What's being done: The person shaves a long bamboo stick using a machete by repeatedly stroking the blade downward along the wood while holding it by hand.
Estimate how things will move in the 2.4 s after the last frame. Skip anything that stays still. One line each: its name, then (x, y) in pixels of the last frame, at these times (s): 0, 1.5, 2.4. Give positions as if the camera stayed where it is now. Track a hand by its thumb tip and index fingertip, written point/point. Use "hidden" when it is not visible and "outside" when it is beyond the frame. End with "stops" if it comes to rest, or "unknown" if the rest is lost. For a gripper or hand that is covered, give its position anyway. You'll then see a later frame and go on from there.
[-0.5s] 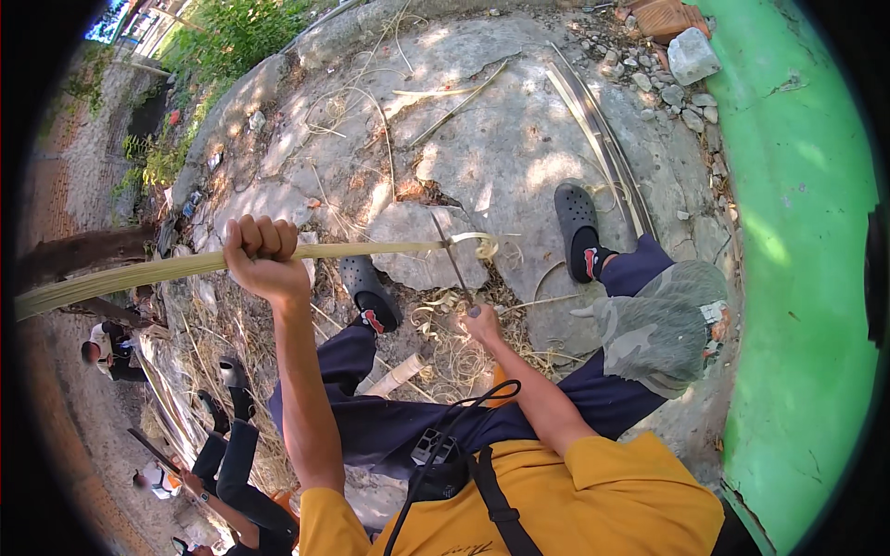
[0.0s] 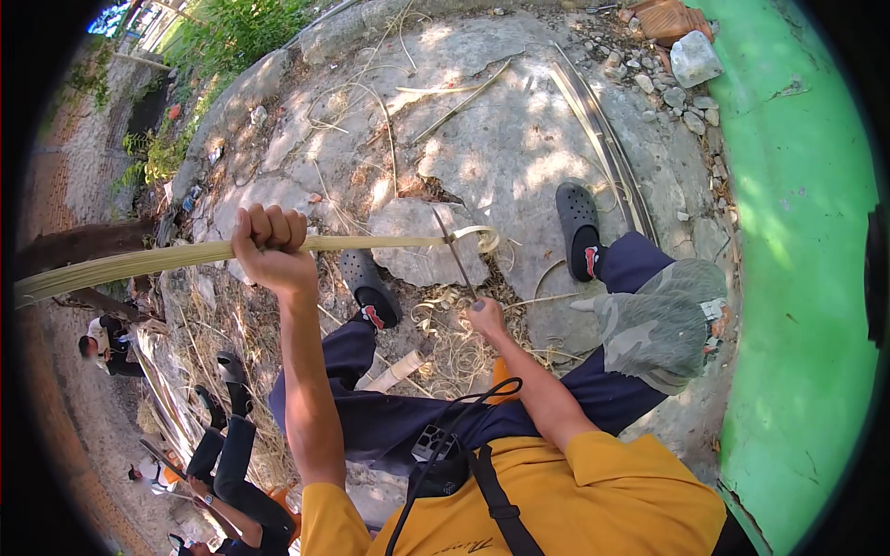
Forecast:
long pale bamboo strip: (216, 252) (215, 205) (257, 183)
machete: (459, 264) (475, 276) (481, 275)
left hand: (236, 207)/(260, 239) (245, 170)/(268, 175) (243, 166)/(259, 131)
right hand: (466, 304)/(473, 300) (472, 301)/(477, 306) (486, 304)/(486, 306)

